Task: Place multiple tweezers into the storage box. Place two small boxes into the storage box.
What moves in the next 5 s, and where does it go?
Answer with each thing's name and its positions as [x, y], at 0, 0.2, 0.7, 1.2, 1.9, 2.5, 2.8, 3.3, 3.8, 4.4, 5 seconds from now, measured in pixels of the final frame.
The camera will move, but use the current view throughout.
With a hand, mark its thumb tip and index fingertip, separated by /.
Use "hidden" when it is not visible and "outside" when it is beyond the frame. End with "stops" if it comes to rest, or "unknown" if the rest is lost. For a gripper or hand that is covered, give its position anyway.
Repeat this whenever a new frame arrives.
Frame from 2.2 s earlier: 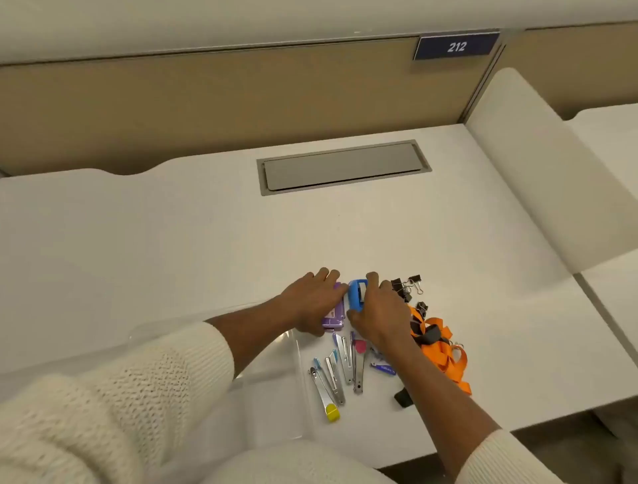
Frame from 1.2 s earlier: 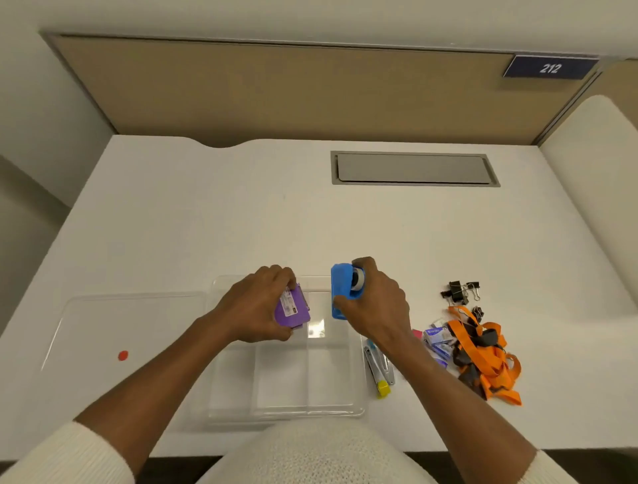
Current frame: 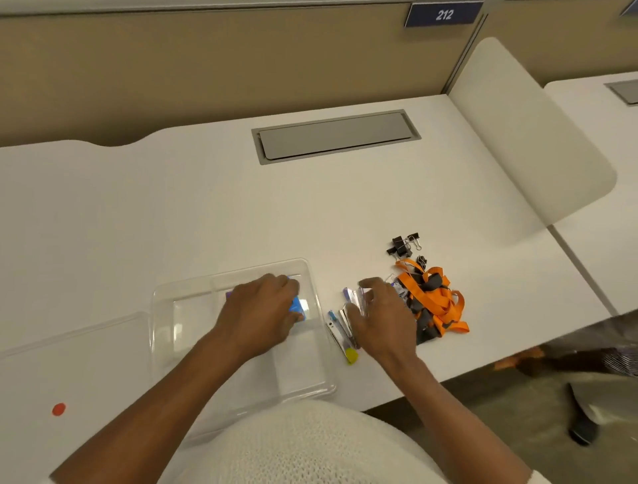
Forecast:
blue tape dispenser: [296, 305] [284, 296] stops
bunch of metal clippers with yellow and blue tips: [342, 336] [349, 343] [351, 350] [350, 352] [369, 340] [280, 337] [254, 364] [288, 346] [307, 338] [312, 351] [316, 364]
bunch of metal clippers with pink and purple tips: [354, 300] [364, 305] [357, 300] [373, 300] [406, 257] [351, 307] [297, 347] [305, 371] stops
small clear and blue boxes: [399, 287] [399, 287] [399, 287] [399, 287] [399, 287] [399, 287] [399, 287] [399, 287] [396, 278] [391, 269] [454, 260]
left hand: [303, 307]/[293, 292] [339, 335]/[339, 316] [341, 332]/[351, 318] [342, 332]/[352, 323] [355, 332]/[364, 321] [293, 353]/[273, 338] [271, 372]/[248, 367] [302, 358]/[279, 363] [316, 353]/[298, 347] [343, 315]/[316, 315] [408, 314]/[410, 268]
right hand: [349, 300]/[359, 281] [364, 314]/[376, 290] [356, 309]/[358, 278] [363, 306]/[362, 277] [396, 263]/[400, 235] [343, 315]/[343, 275] [289, 364]/[295, 323] [315, 349]/[315, 329] [387, 307]/[394, 276] [387, 278]/[379, 258] [444, 252]/[447, 236]

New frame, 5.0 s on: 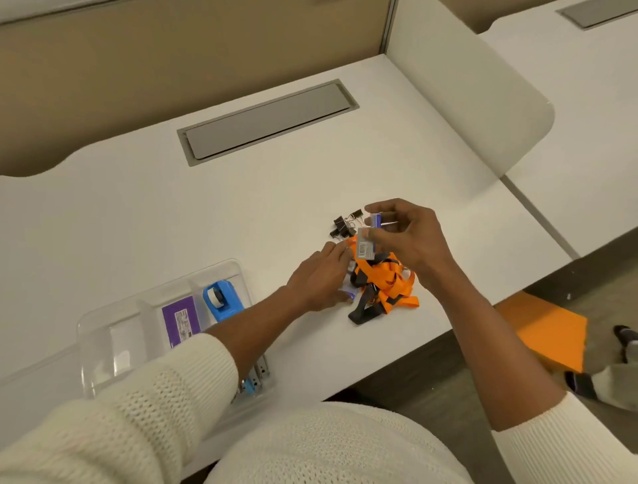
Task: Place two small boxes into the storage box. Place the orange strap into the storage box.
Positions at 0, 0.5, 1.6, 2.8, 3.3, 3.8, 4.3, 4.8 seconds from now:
small clear and blue boxes: [369, 237] [371, 252] [211, 316] hidden hidden hidden hidden hidden
small clear and blue boxes: [347, 288] [341, 288] [131, 325] hidden hidden hidden hidden hidden
orange strap with black buckles: [383, 282] [383, 282] [383, 282] [383, 282] [384, 278] [389, 278] [368, 278] [193, 299]
left hand: [353, 297]/[351, 249] [349, 296]/[342, 267] [149, 327]/[122, 315] [235, 339]/[227, 334] [366, 284]/[367, 232] [388, 282]/[382, 273] [357, 283]/[355, 279] [179, 315]/[176, 303]
right hand: [366, 229]/[368, 210] [370, 244]/[373, 225] [204, 317]/[204, 295] [279, 304]/[285, 286] [364, 318]/[410, 262] [378, 295]/[393, 266] [363, 295]/[369, 268] [208, 312]/[190, 282]

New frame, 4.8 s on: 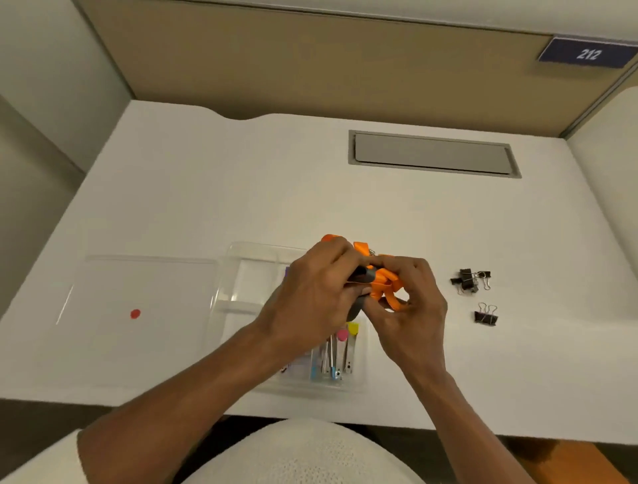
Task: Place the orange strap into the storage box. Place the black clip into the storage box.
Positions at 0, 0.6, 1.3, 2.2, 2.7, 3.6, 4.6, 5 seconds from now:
orange strap with black buckles: [371, 278] [250, 266] [248, 274] [252, 278] [251, 277] [257, 280] [251, 269] [251, 269]
left hand: [359, 286]/[362, 275] [253, 278]/[241, 242] [247, 291]/[250, 272] [237, 283]/[245, 266] [244, 299]/[247, 268] [252, 289]/[252, 268] [420, 283]/[407, 281] [461, 304]/[471, 261]
right hand: [367, 295]/[372, 264] [254, 278]/[262, 241] [254, 267]/[260, 248] [258, 296]/[259, 274] [266, 293]/[262, 281] [269, 294]/[267, 291] [457, 309]/[489, 299] [461, 310]/[510, 282]

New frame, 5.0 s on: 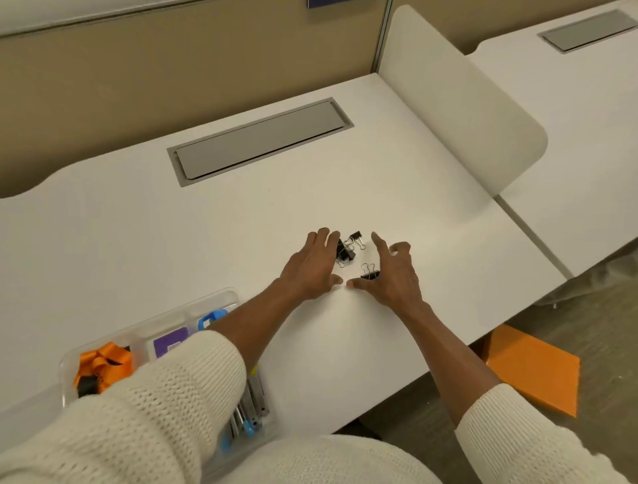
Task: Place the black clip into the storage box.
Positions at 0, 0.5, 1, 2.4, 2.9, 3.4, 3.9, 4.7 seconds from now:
bunch of black binder clips: [346, 250] [347, 250] [346, 252] [321, 250] [308, 254] [290, 242] [230, 291] [105, 475]
bunch of black binder clips: [370, 273] [360, 249] [365, 253] [350, 270] [340, 269] [341, 262] [320, 259] [146, 375]
left hand: [342, 279]/[334, 234] [347, 258]/[340, 243] [339, 258]/[339, 246] [328, 264]/[322, 251] [323, 266]/[312, 255] [303, 251]/[294, 241] [244, 298]/[229, 289] outside/[75, 482]
right hand: [346, 285]/[376, 235] [352, 263]/[349, 239] [361, 259]/[356, 252] [349, 271]/[348, 265] [328, 279]/[332, 264] [337, 265]/[335, 264] [312, 274]/[314, 270] [111, 422]/[115, 413]

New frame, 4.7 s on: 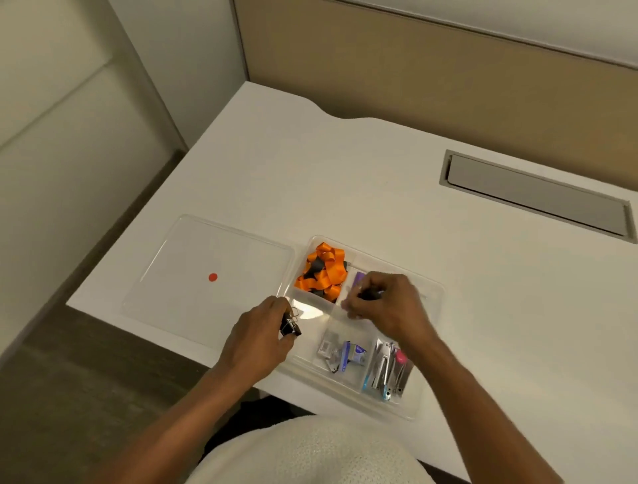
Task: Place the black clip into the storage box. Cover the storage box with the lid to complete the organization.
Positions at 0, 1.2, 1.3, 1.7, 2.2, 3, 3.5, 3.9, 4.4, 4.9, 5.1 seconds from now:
bunch of black binder clips: [369, 293] hidden hidden [315, 330] stops
clear plastic lid with red dot: [212, 277] [212, 277] [212, 277] [214, 277] [202, 271] [287, 266] [358, 313] stops
left hand: [298, 332]/[291, 314] [203, 276]/[192, 279] [181, 272]/[168, 271] [170, 279]/[149, 268] [163, 250]/[143, 251] [237, 241]/[216, 232] [314, 302]/[288, 278] [323, 301]/[287, 274] [339, 301]/[323, 242] stops
right hand: [348, 303]/[356, 301] [258, 293]/[261, 287] [229, 302]/[237, 286] [236, 305]/[261, 274] [212, 273]/[254, 249] [310, 270]/[349, 251] [397, 329]/[426, 313] [389, 329]/[420, 314] [379, 322]/[425, 292] stops

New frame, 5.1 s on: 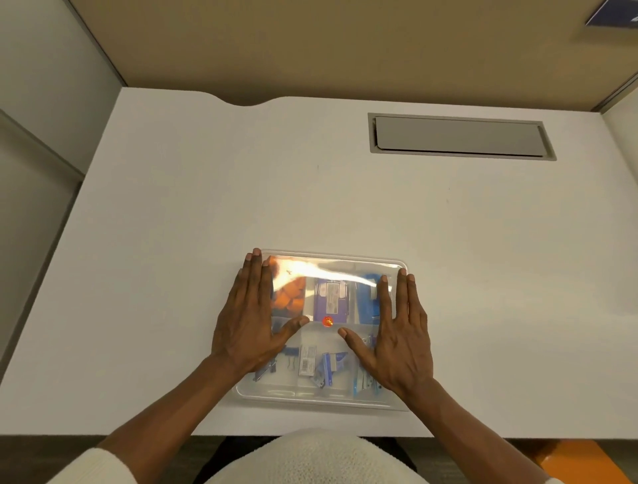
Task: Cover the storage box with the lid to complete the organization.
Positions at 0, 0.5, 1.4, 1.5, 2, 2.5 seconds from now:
left hand: [303, 316]/[268, 260] [304, 316]/[266, 261] [297, 346]/[264, 292] [300, 355]/[264, 296] [299, 350]/[266, 298] [299, 349]/[267, 293]
right hand: [345, 326]/[388, 276] [341, 314]/[378, 258] [349, 353]/[386, 296] [348, 364]/[388, 305] stops

